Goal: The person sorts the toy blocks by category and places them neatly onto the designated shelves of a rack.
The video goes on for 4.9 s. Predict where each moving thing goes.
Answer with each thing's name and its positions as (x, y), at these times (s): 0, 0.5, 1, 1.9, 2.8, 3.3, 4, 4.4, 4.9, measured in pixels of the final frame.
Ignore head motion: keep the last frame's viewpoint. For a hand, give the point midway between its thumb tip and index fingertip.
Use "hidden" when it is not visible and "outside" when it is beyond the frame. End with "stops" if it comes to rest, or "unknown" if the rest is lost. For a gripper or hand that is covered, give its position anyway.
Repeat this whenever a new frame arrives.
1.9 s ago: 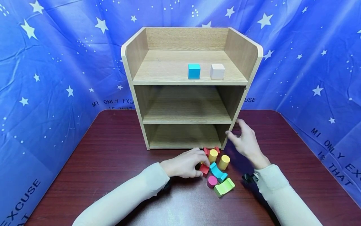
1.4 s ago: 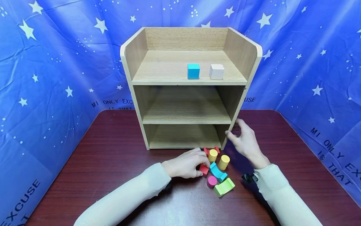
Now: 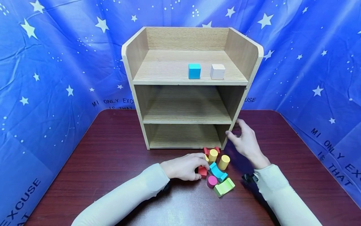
red cube block: (202, 171) (202, 171) (200, 171) (191, 167) (182, 155) (177, 146) (173, 132) (171, 124) (171, 111)
left hand: (207, 175) (207, 174) (206, 175) (196, 169) (186, 158) (182, 148) (177, 134) (176, 124) (176, 110)

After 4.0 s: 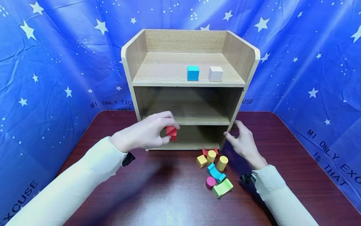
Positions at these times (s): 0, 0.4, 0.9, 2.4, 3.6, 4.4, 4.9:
red cube block: (171, 132) (170, 125) (170, 112) (171, 73) stops
left hand: (176, 134) (174, 125) (175, 111) (177, 70) (175, 69) (174, 66) (174, 74)

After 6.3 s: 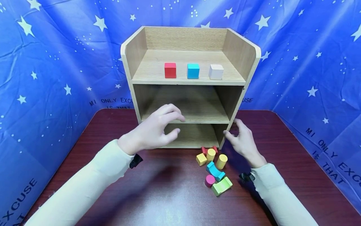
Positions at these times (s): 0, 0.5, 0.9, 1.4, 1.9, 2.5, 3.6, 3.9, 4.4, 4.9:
left hand: (184, 126) (188, 135) (192, 141) (195, 147) (198, 154) (201, 157) (207, 160) stops

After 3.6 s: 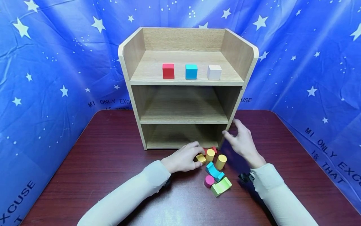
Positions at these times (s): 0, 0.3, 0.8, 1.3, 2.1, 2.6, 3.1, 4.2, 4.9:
yellow cube block: (201, 159) (201, 160) (200, 160) (200, 160) (200, 160) (198, 161) (195, 160) (183, 157) (175, 154)
left hand: (206, 160) (206, 160) (204, 162) (205, 162) (203, 162) (202, 162) (199, 162) (187, 158) (177, 156)

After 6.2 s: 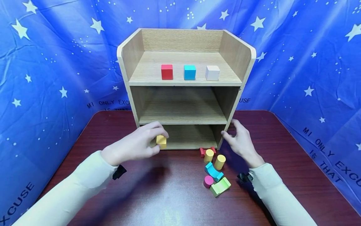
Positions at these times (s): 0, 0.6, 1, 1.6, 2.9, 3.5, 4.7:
yellow cube block: (161, 142) (155, 129) (152, 123) (151, 108) (148, 77) (149, 73) (149, 73)
left hand: (165, 143) (159, 130) (157, 124) (155, 107) (150, 73) (151, 69) (151, 67)

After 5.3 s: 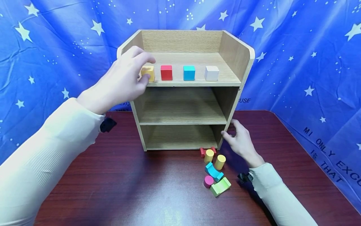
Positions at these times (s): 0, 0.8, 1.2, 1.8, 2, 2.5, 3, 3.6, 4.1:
left hand: (152, 67) (158, 93) (163, 107) (173, 123) (177, 126) (185, 135) (190, 143) (196, 148) (201, 152)

